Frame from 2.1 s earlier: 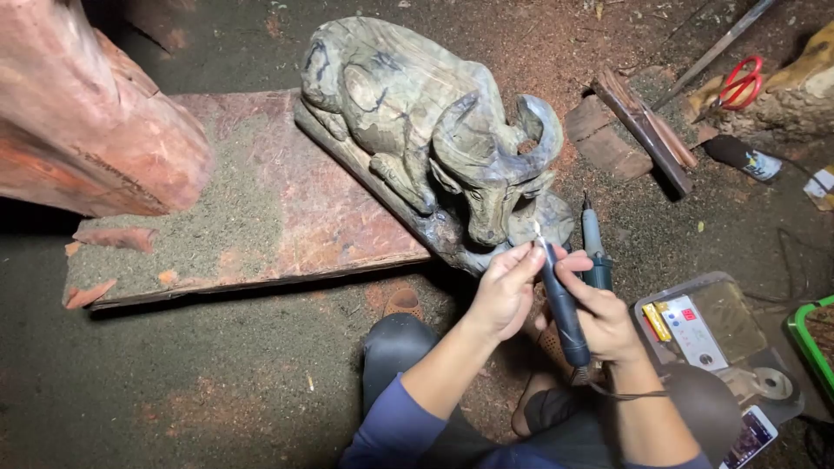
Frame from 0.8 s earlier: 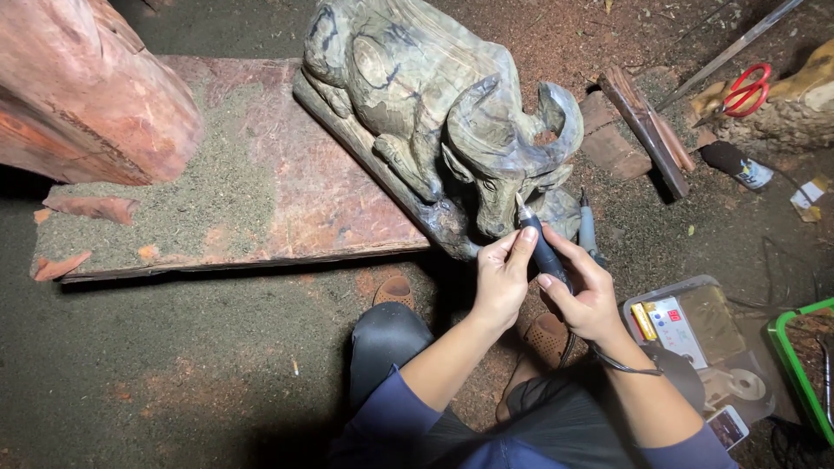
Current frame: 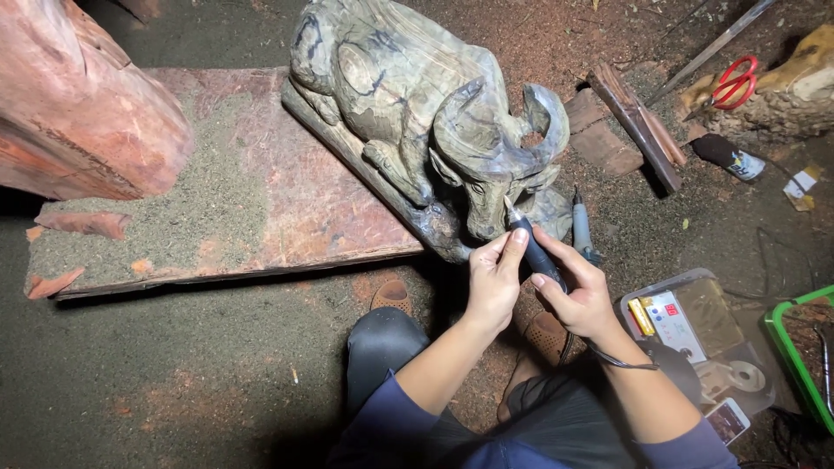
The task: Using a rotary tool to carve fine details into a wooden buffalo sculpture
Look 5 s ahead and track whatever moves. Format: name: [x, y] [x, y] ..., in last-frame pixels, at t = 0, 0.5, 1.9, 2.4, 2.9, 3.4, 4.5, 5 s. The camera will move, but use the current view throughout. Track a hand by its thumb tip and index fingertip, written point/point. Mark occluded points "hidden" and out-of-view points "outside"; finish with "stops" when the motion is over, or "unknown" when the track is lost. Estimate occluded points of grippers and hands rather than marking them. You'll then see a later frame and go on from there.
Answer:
dark blue rotary carving tool: [536, 255] [536, 253] [516, 253] [599, 276] [599, 215] [590, 211] [599, 209] [599, 208]
left hand: [528, 228]/[541, 232] [529, 228]/[541, 228] [519, 219]/[530, 224] [559, 232]/[578, 231] [553, 201]/[561, 219] [545, 189]/[554, 214] [548, 191]/[556, 199] [551, 189]/[557, 196]
right hand: [535, 274]/[538, 229] [534, 272]/[539, 230] [513, 284]/[522, 227] [587, 286]/[579, 250] [570, 206]/[555, 192] [554, 198]/[546, 185] stops

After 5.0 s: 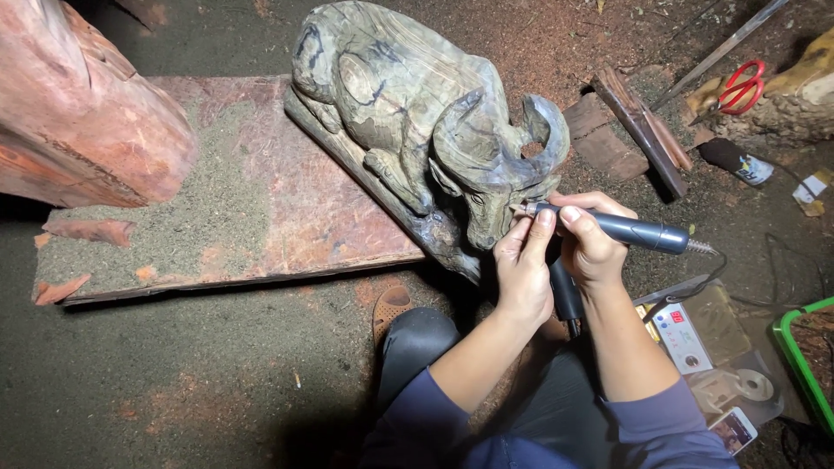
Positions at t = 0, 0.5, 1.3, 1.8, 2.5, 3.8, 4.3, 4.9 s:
dark blue rotary carving tool: [609, 227] [615, 225] [534, 295] [529, 279] [528, 276] [492, 302] [484, 286] [544, 297]
left hand: [559, 207]/[565, 213] [562, 208]/[567, 209] [521, 236]/[535, 237] [516, 222]/[533, 223] [515, 218]/[531, 219] [475, 236]/[510, 239] [475, 224]/[508, 231] [539, 228]/[551, 242]
right hand: [564, 211]/[558, 197] [571, 209]/[561, 197] [510, 286]/[523, 257] [510, 268]/[520, 242] [509, 262]/[517, 238] [469, 285]/[471, 261] [465, 266]/[464, 244] [521, 269]/[538, 238]

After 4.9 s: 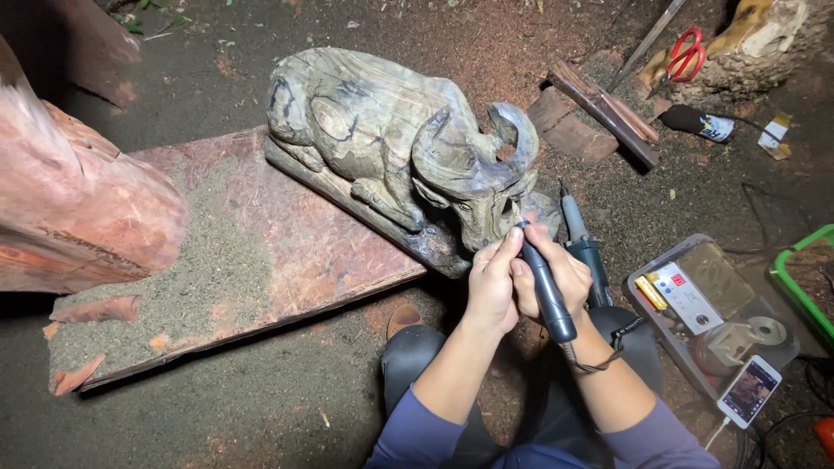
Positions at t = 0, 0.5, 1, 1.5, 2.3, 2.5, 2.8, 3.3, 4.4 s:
dark blue rotary carving tool: [543, 283] [538, 271] [537, 267] [538, 266] [532, 271] [529, 267] [528, 267] [528, 268] [580, 237]
left hand: [526, 219]/[540, 230] [515, 212]/[528, 223] [512, 212]/[526, 223] [513, 212]/[528, 216] [511, 221]/[524, 217] [509, 216]/[522, 211] [506, 214]/[520, 210] [505, 215]/[519, 218] [536, 226]/[543, 238]
right hand: [517, 261]/[526, 229] [509, 251]/[516, 222] [509, 247]/[516, 220] [511, 247]/[516, 220] [506, 252]/[512, 224] [503, 250]/[509, 222] [500, 248]/[506, 220] [501, 246]/[504, 220] [550, 223]/[524, 212]

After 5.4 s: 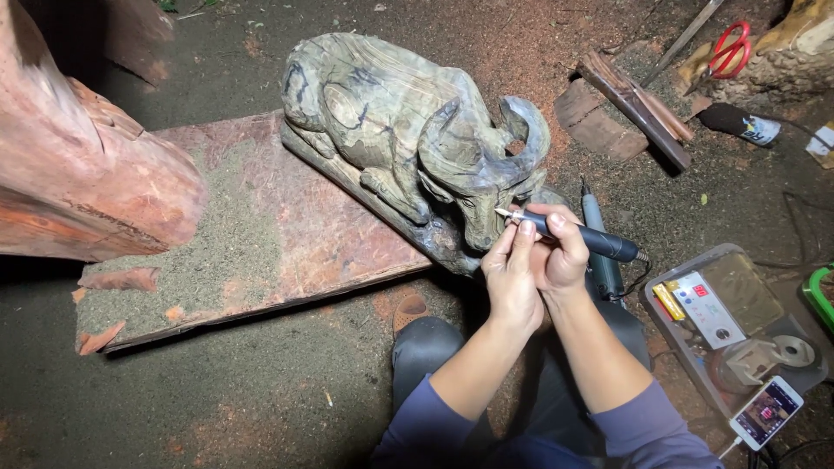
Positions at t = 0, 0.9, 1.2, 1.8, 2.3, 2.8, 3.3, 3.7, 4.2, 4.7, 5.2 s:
dark blue rotary carving tool: [575, 233] [572, 233] [573, 234] [576, 234] [585, 233] [585, 232] [583, 227] [585, 228] [585, 228] [585, 226] [610, 215]
left hand: [535, 217]/[535, 213] [533, 214]/[535, 210] [533, 214]/[535, 212] [534, 214]/[535, 213] [534, 216]/[544, 219] [534, 218]/[544, 224] [533, 213]/[544, 218] [531, 214]/[541, 220] [533, 218]/[543, 224] [534, 217]/[544, 224] [547, 214]/[554, 213]
right hand: [550, 217]/[530, 202] [544, 216]/[526, 200] [545, 217]/[529, 200] [546, 218]/[529, 201] [556, 217]/[538, 202] [554, 216]/[536, 201] [552, 216]/[536, 200] [555, 213]/[537, 198] [550, 215]/[534, 197] [551, 217]/[534, 199] [564, 210]/[550, 196]

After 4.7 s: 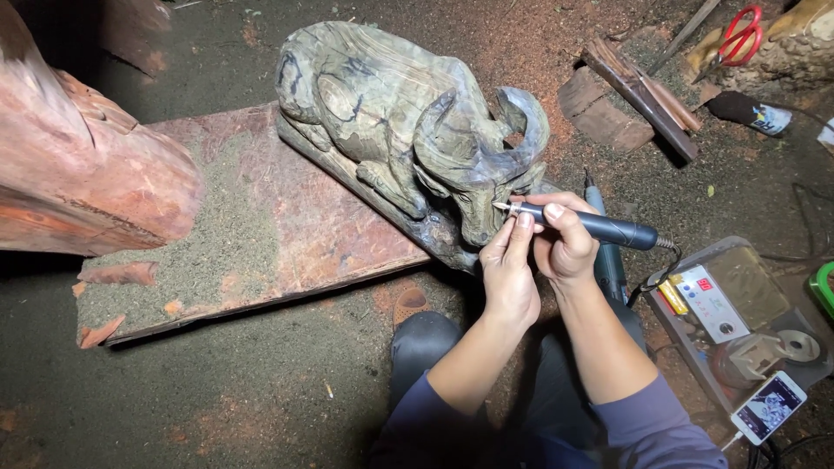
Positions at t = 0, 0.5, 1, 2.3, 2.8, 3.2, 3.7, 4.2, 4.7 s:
dark blue rotary carving tool: [585, 223] [611, 212] [595, 212] [602, 207] [581, 311] [540, 267] [540, 266] [547, 263] [534, 255]
left hand: [532, 213]/[543, 221] [545, 211]/[553, 209] [527, 204]/[536, 197] [534, 205]/[541, 194] [555, 244]/[573, 250] [518, 235]/[538, 240] [518, 230]/[538, 241] [541, 233]/[551, 226] [521, 227]/[540, 236]
right hand: [550, 214]/[533, 195] [563, 206]/[549, 191] [545, 203]/[536, 194] [550, 199]/[541, 192] [577, 295]/[560, 253] [535, 285]/[536, 239] [536, 280]/[534, 239] [540, 277]/[547, 235] [532, 269]/[533, 229]

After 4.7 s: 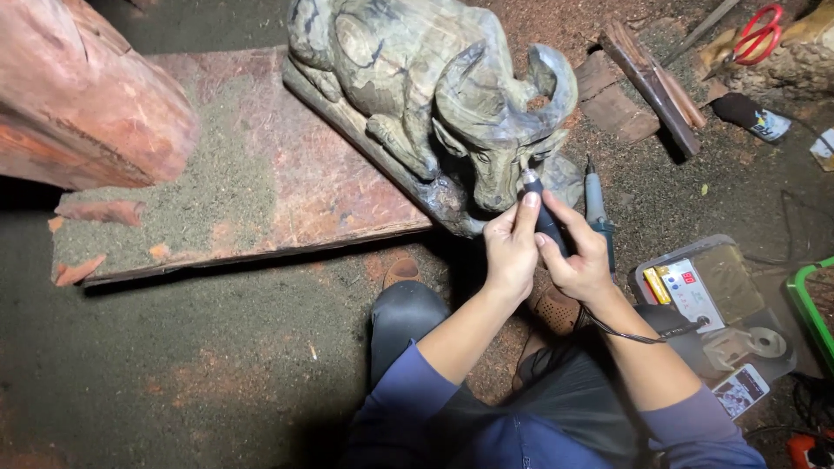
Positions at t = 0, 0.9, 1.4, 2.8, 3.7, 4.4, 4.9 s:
dark blue rotary carving tool: [545, 220] [547, 226] [538, 229] [544, 225] [624, 209] [587, 223] [612, 197]
wooden buffalo sculpture: [425, 94] [425, 94] [425, 94] [425, 94] [425, 94] [430, 104] [435, 125]
left hand: [536, 190]/[553, 201] [552, 197]/[557, 195] [532, 208]/[538, 212] [538, 203]/[543, 205] [463, 193]/[479, 214] [460, 83]/[440, 86] [468, 104]/[445, 116]
right hand: [541, 234]/[547, 194] [544, 238]/[555, 198] [534, 240]/[539, 204] [537, 235]/[543, 198] [598, 216]/[609, 203] [560, 210]/[562, 215] [589, 183]/[588, 192]

